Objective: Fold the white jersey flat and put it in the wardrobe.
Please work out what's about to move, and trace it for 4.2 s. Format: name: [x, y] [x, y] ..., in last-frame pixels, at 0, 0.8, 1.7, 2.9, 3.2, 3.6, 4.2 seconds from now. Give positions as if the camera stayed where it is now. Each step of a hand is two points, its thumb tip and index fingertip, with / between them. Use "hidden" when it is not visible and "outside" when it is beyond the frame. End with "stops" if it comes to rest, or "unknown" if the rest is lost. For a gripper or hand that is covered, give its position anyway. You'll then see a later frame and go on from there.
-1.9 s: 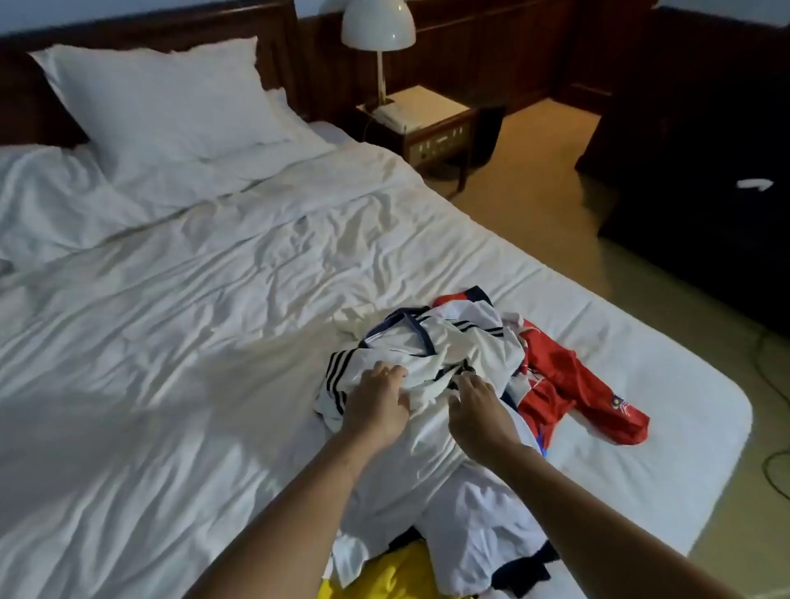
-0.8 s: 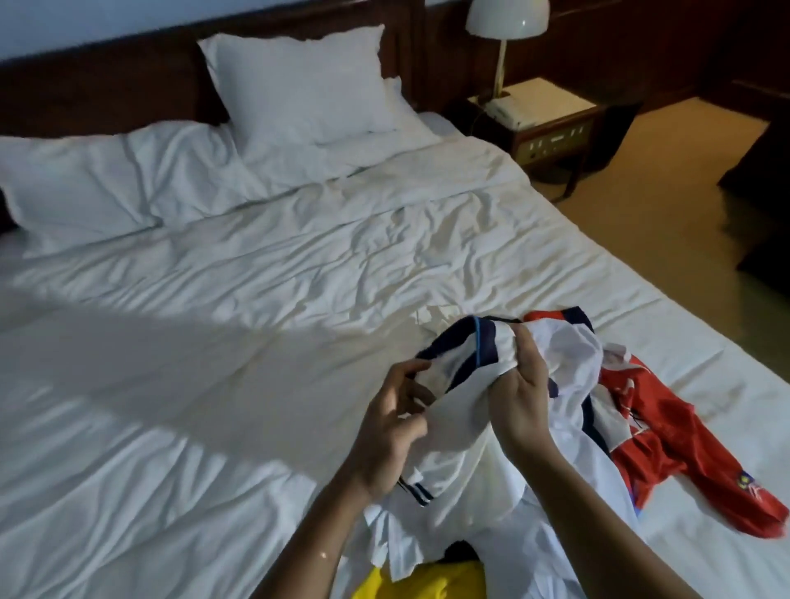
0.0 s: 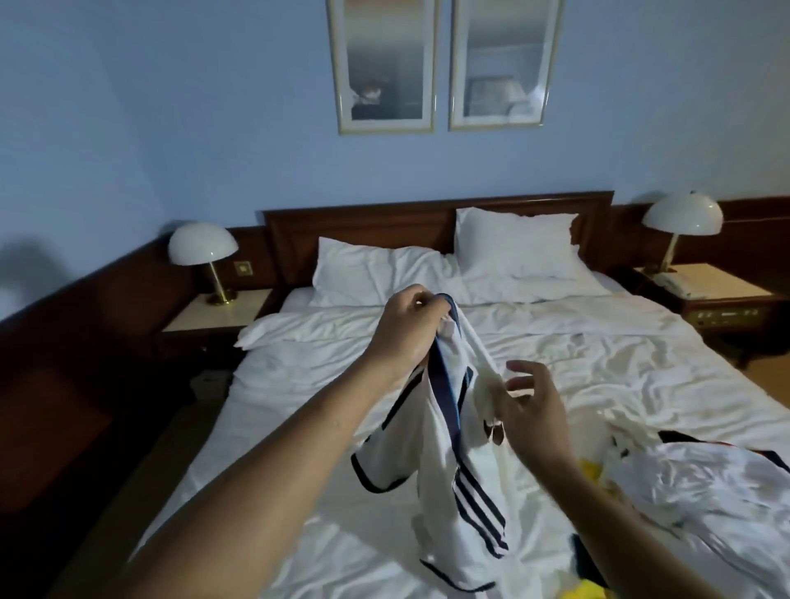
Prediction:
white jersey with navy trim: [447, 451] [212, 504] [157, 590] outside outside [321, 529] [352, 535]
left hand: [441, 307]/[436, 316] [183, 297]/[187, 308] [187, 367]/[189, 359] [146, 380]/[108, 400] [238, 400]/[217, 411] [289, 418]/[271, 425] [312, 446]/[302, 443]
right hand: [497, 384]/[505, 370] [341, 441]/[366, 444] [398, 341]/[395, 346] [454, 358]/[477, 382] [443, 393]/[449, 402] [428, 414]/[433, 422] [420, 436]/[424, 443]

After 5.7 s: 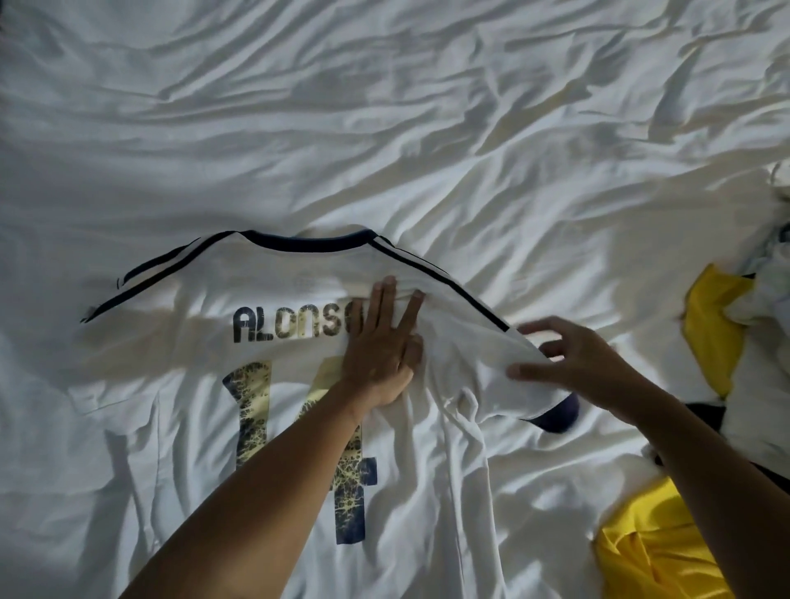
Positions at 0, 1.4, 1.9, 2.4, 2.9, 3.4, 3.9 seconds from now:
white jersey with navy trim: [346, 488] [397, 496] [323, 518] [323, 518] [230, 535] [140, 544] [152, 532]
left hand: [414, 336]/[416, 294] [493, 312]/[486, 302] [480, 349]/[475, 311] [333, 379]/[334, 343] [125, 346]/[95, 329] [39, 350]/[46, 347] [80, 339]/[80, 339]
right hand: [509, 374]/[517, 349] [596, 355]/[590, 367] [528, 388]/[550, 351] [421, 397]/[447, 345] [184, 391]/[213, 337] [166, 364]/[189, 320] [166, 365]/[189, 321]

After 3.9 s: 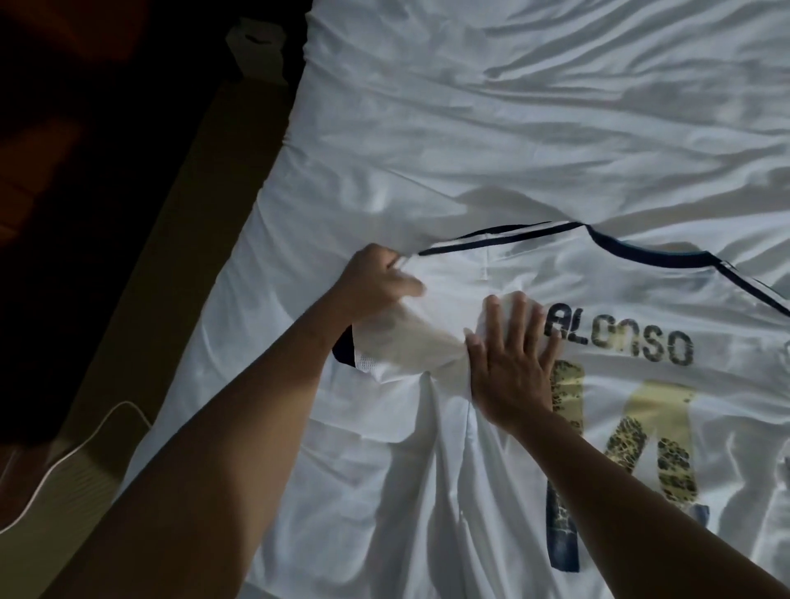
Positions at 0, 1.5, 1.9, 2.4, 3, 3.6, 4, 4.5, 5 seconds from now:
white jersey with navy trim: [611, 525] [619, 538] [621, 569] outside [608, 546] outside outside [605, 553] [605, 553]
left hand: [426, 287]/[404, 286] [407, 379]/[395, 344] [406, 550]/[395, 562] outside outside outside outside outside outside
right hand: [476, 336]/[499, 297] [502, 416]/[513, 370] outside/[567, 549] outside outside outside outside outside outside

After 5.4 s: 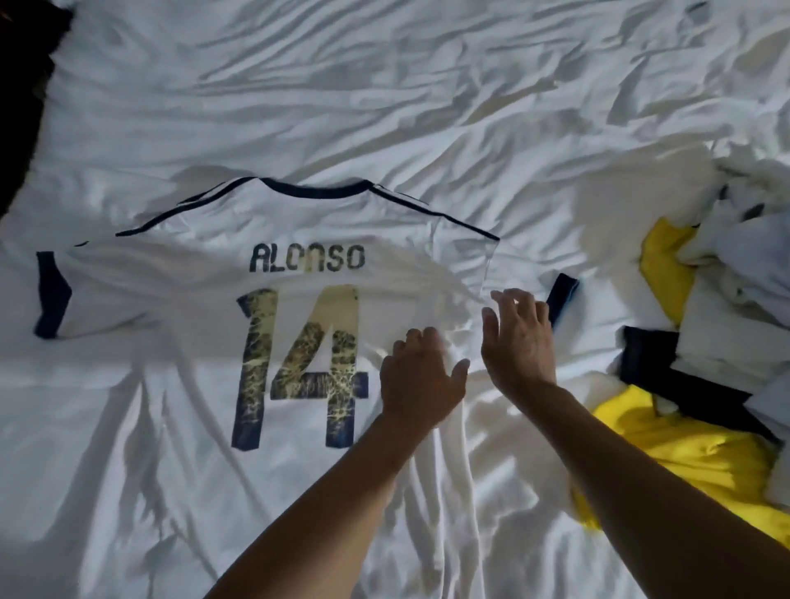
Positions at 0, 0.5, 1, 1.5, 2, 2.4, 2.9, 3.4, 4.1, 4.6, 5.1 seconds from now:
white jersey with navy trim: [296, 420] [292, 422] [292, 411] [292, 422] [280, 416] [268, 425] [273, 424] [273, 427] [276, 427] [276, 427] [282, 411]
left hand: [464, 360]/[436, 347] [438, 323]/[434, 316] [366, 312]/[373, 310] [310, 328]/[312, 325] [327, 392]/[320, 401] [297, 486]/[292, 501] [299, 577]/outside outside [211, 513]/[212, 513] [155, 359]/[139, 365] [163, 320]/[159, 333]
right hand: [493, 311]/[498, 300] [458, 242]/[475, 210] [410, 202]/[416, 211] [333, 328]/[333, 329] [343, 485]/[367, 464] [293, 580]/[293, 568] outside/[349, 588] outside/[360, 560] [308, 550]/[335, 482] [197, 346]/[222, 306] [166, 253]/[171, 235]

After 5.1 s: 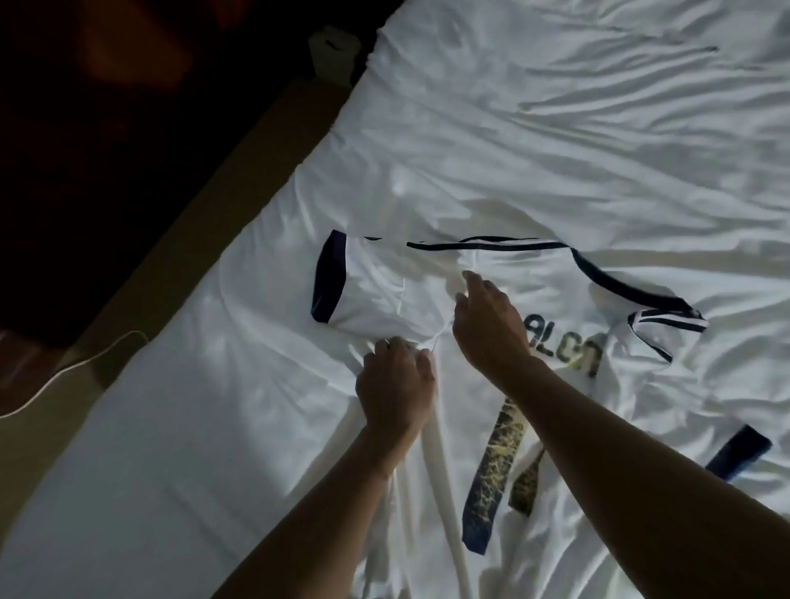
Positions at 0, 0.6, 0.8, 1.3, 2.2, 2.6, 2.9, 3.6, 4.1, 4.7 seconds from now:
white jersey with navy trim: [500, 513] [499, 510] [506, 516] [533, 523] [509, 539] [509, 559] [514, 544] [538, 573] [538, 573] [543, 531]
left hand: [421, 353]/[407, 361] [419, 360]/[411, 374] [455, 374]/[443, 396] [529, 476]/[513, 463] outside outside outside outside [596, 522]/[587, 521] [645, 436]/[586, 449]
right hand: [463, 294]/[467, 273] [473, 260]/[472, 267] [518, 265]/[515, 280] [559, 387]/[572, 370] [446, 546]/[449, 574] outside outside outside [685, 579]/[709, 533] [719, 424]/[737, 403]

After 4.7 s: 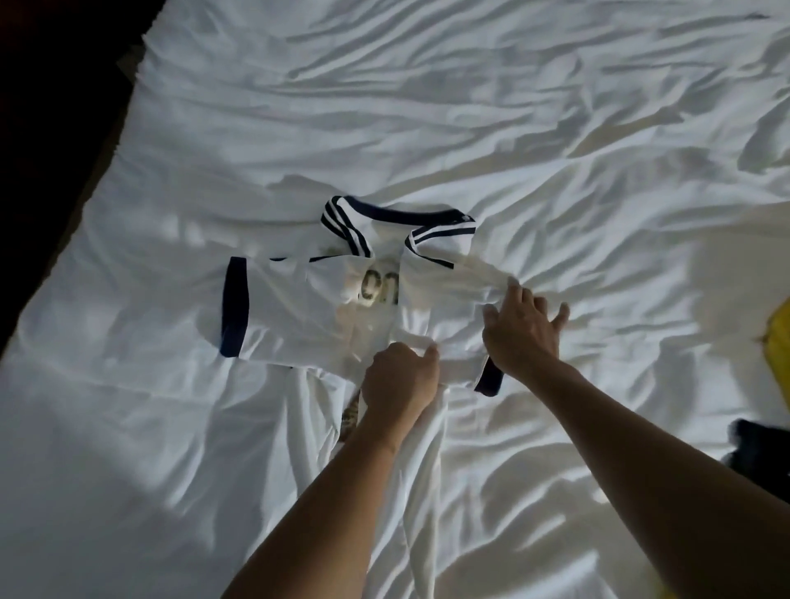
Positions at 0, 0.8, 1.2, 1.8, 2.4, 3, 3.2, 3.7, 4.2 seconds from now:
white jersey with navy trim: [383, 451] [370, 441] [373, 451] [375, 444] [391, 424] [375, 431] [375, 431] [373, 440] [359, 433]
left hand: [436, 338]/[408, 367] [350, 336]/[347, 344] [356, 386]/[346, 390] [411, 303]/[397, 298] [398, 281]/[394, 283] [387, 362]/[380, 319] [315, 313]/[329, 276] [301, 294]/[287, 279] [314, 293]/[312, 301]
right hand: [494, 306]/[513, 283] [453, 371]/[445, 390] [438, 418]/[438, 441] [471, 268]/[484, 268] [452, 240]/[448, 242] [409, 375]/[432, 338] [391, 371]/[410, 331] [307, 376]/[322, 354] [304, 343]/[281, 374]

